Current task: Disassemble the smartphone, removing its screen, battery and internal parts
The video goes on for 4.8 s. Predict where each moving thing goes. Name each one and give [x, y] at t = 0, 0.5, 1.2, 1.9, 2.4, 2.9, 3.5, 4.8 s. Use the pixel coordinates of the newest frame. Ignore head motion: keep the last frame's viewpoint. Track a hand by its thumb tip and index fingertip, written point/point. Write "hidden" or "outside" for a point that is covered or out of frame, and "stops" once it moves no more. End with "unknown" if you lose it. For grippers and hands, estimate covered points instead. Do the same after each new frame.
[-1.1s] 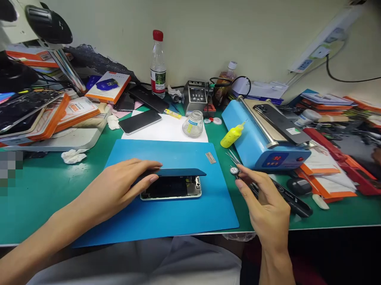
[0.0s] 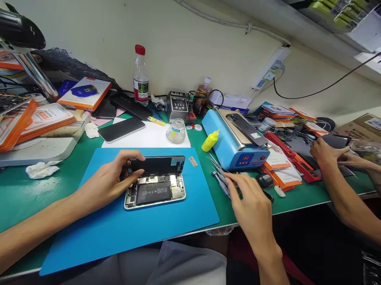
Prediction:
smartphone with hinged-open black screen: [156, 177] [156, 177] [158, 173] [150, 174] [147, 172] [147, 173] [150, 170] [152, 170]
dark blue-gray precision screwdriver: [226, 177] [234, 186] [214, 177] [157, 157] [156, 158] [146, 163] [150, 161] [156, 160]
left hand: [142, 170]/[141, 158] [140, 172]/[144, 177] [139, 169]/[149, 165] [142, 166]/[150, 165] [142, 164]/[144, 158] [140, 163]/[140, 161] [143, 171]/[147, 169] [145, 172]/[146, 174]
right hand: [225, 179]/[221, 173] [231, 186]/[233, 189] [215, 174]/[219, 163] [150, 163]/[159, 142] [149, 164]/[157, 144] [150, 169]/[142, 146] [152, 168]/[152, 144] [159, 168]/[157, 144]

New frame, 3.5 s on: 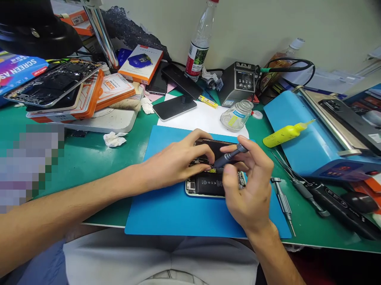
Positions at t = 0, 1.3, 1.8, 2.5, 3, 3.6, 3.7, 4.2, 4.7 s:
smartphone with hinged-open black screen: [213, 164] [215, 164] [216, 164] [215, 164] [219, 164] [226, 163] [227, 161] [223, 168] [222, 162]
dark blue-gray precision screwdriver: [227, 157] [235, 157] [236, 156] [242, 156] [253, 176] [219, 177] [219, 174] [286, 179] [221, 177]
small metal bracket with yellow label: [211, 170] [211, 170] [211, 170] [211, 170] [211, 170] [213, 168] [213, 168] [267, 173] [272, 175]
left hand: [206, 163]/[212, 163] [209, 165]/[208, 167] [209, 167]/[209, 168] [210, 164]/[211, 166] [213, 149]/[212, 153] [217, 154]/[214, 158] [217, 155]/[214, 158] [212, 153]/[211, 157] [211, 154]/[211, 159]
right hand: [225, 164]/[238, 136] [233, 166]/[246, 137] [235, 163]/[247, 134] [233, 158]/[263, 138] [231, 170]/[230, 157] [234, 172]/[219, 176] [234, 169]/[218, 174] [281, 172]/[274, 172] [223, 175]/[213, 175]

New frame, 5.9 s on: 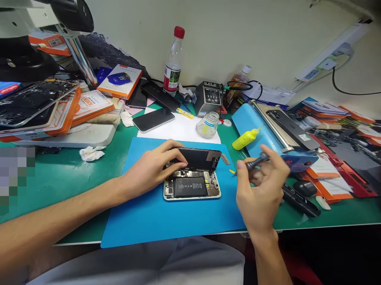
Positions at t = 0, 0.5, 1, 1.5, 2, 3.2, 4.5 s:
dark blue-gray precision screwdriver: [252, 165] [222, 155] [220, 154] [220, 154] [220, 155] [214, 161] [227, 157]
left hand: [184, 162]/[184, 166] [183, 161]/[183, 165] [183, 161]/[183, 165] [183, 161]/[184, 165] [183, 162]/[184, 165] [188, 169]/[191, 172] [186, 163]/[187, 165]
right hand: [237, 162]/[256, 145] [211, 157]/[223, 140] [209, 157]/[221, 140] [211, 158]/[223, 141] [207, 159]/[222, 141] [210, 166]/[222, 146] [221, 160]/[230, 143]

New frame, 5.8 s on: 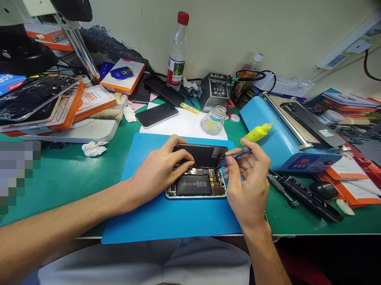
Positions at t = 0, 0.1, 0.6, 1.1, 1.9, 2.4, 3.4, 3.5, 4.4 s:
dark blue-gray precision screwdriver: [235, 155] [235, 155] [230, 157] [230, 156] [240, 161] [237, 161] [234, 163] stops
right hand: [228, 158]/[239, 140] [228, 158]/[239, 140] [222, 161]/[231, 142] [220, 161]/[233, 141] [228, 164]/[246, 143] [227, 163]/[239, 143] [228, 167]/[236, 145] [226, 164]/[244, 144] [223, 168]/[238, 147]

